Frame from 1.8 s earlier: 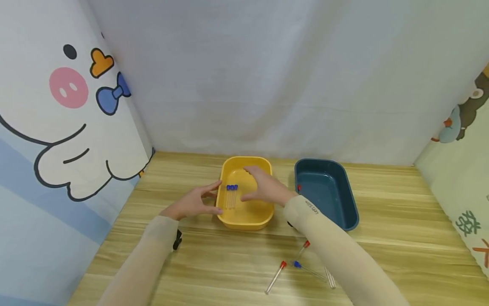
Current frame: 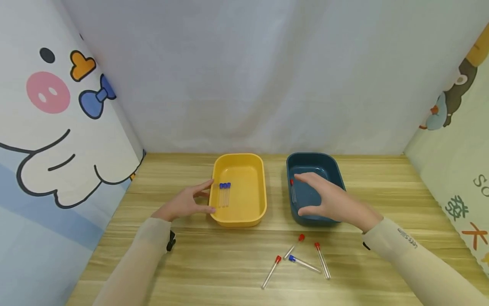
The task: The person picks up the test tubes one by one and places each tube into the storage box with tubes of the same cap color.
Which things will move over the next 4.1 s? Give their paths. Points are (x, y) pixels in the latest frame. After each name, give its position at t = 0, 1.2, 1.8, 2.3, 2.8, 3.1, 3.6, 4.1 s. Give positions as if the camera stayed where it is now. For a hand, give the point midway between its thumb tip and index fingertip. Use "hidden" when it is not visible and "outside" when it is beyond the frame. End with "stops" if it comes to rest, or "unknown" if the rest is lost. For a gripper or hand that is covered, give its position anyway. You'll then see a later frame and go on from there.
blue-capped test tube: (305, 264) (305, 264) (305, 264) (303, 264) (302, 261) (301, 252) (303, 241) (316, 233)
right hand: (291, 191) (294, 242) (289, 252) (290, 255) (290, 255) (291, 245) (291, 233) (303, 223)

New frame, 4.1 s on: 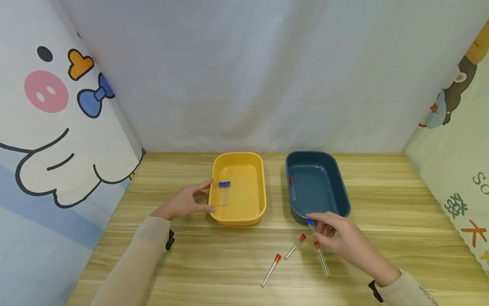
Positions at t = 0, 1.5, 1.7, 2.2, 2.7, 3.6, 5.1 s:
blue-capped test tube: (316, 231) (263, 170) (258, 166) (245, 167) (240, 175) (237, 186) (231, 193)
right hand: (302, 222) (255, 162) (250, 158) (239, 159) (234, 167) (232, 178) (230, 182)

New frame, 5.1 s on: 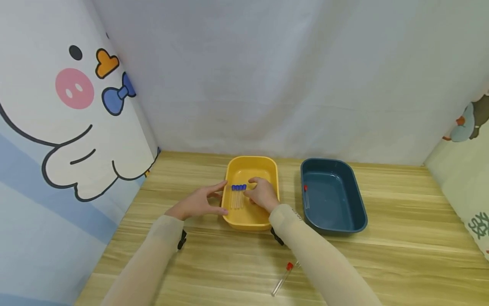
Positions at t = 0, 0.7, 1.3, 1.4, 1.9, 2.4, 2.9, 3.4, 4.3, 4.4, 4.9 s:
left hand: (227, 192) (227, 187) (231, 180) (234, 180) (248, 181) (260, 186) (269, 200) (279, 222) (281, 259) (280, 261) (279, 269)
right hand: (243, 185) (250, 176) (275, 170) (280, 169) (304, 167) (320, 172) (337, 176) (346, 180) stops

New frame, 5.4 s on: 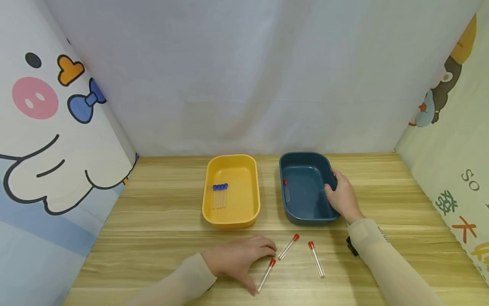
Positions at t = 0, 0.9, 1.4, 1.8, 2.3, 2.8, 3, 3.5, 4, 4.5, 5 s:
red-capped test tube: (266, 275) (269, 278) (265, 276) (269, 262) (277, 228) (282, 202) (283, 195) (292, 185) (296, 185) (299, 179) (298, 178)
left hand: (263, 267) (268, 273) (267, 273) (270, 258) (278, 226) (283, 201) (284, 194) (291, 185) (295, 185) (298, 178) (296, 178)

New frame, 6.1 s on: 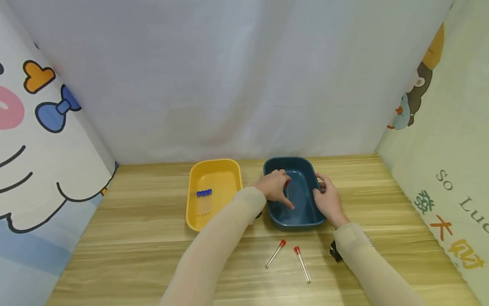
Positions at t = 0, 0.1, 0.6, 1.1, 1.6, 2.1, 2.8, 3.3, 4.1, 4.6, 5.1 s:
red-capped test tube: (287, 190) (286, 191) (284, 193) (282, 195) stops
left hand: (286, 193) (286, 194) (281, 195) (279, 195) (281, 189) (284, 185) (281, 200) (278, 226) (271, 251) stops

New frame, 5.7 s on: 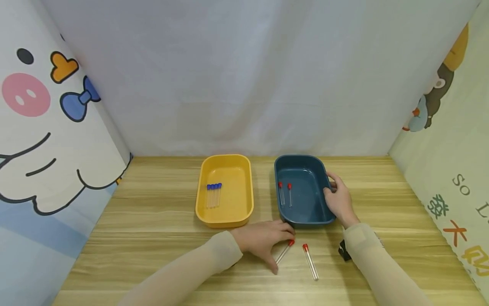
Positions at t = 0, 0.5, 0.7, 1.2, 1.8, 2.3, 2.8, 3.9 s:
red-capped test tube: (285, 252) (293, 256) (293, 254) (297, 235) (298, 201) (296, 189) (297, 185) (303, 185)
left hand: (282, 250) (289, 253) (291, 252) (294, 233) (295, 200) (293, 189) (294, 184) (299, 184)

